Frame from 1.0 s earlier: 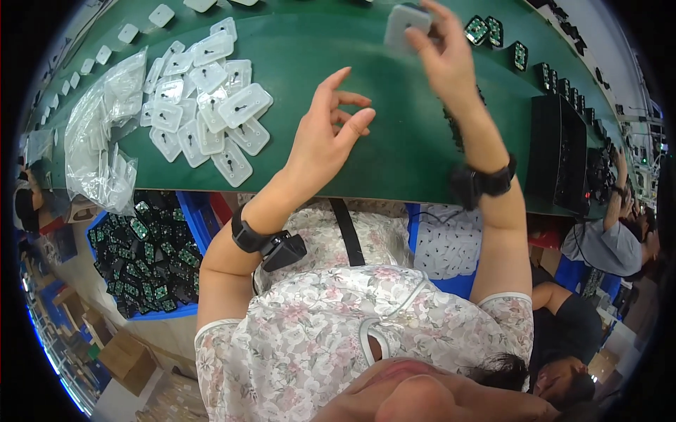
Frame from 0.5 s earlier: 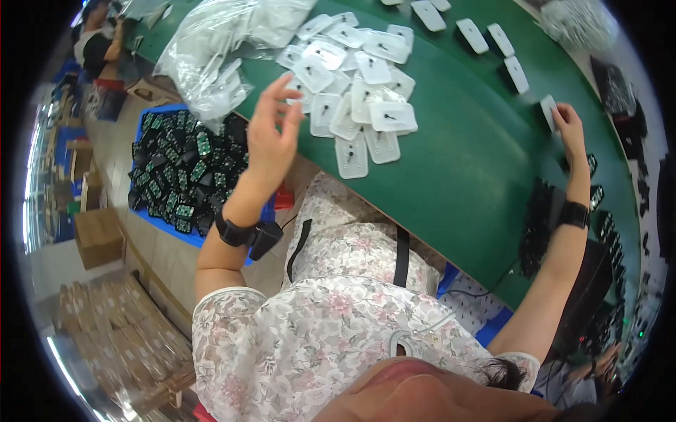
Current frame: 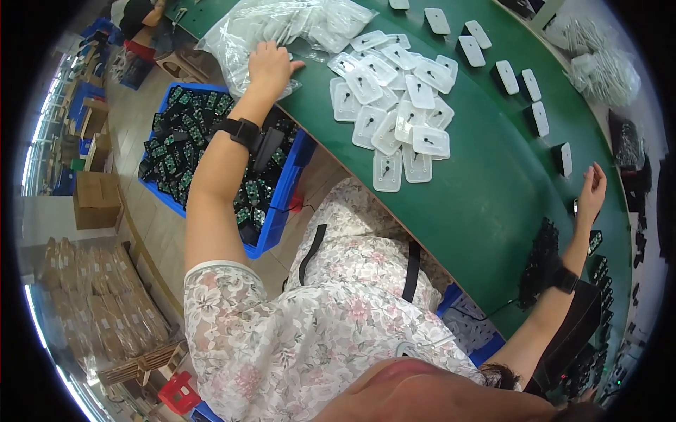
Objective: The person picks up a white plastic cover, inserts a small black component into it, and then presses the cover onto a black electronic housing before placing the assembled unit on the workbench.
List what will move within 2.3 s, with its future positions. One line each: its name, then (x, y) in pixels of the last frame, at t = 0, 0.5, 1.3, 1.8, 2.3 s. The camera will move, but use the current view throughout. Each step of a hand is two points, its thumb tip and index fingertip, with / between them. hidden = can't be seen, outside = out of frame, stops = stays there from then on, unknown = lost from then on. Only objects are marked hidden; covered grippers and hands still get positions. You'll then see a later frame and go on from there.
white plastic cover: hidden (388, 54) (514, 180) (516, 201) (511, 209)
left hand: (299, 61)/(280, 58) (372, 50)/(371, 42) (512, 173)/(512, 170) (510, 199)/(519, 199) (507, 203)/(513, 202)
right hand: (590, 167)/(593, 162) (568, 252)/(572, 247) (539, 209)/(543, 210) (530, 207)/(530, 205) (517, 216)/(519, 212)

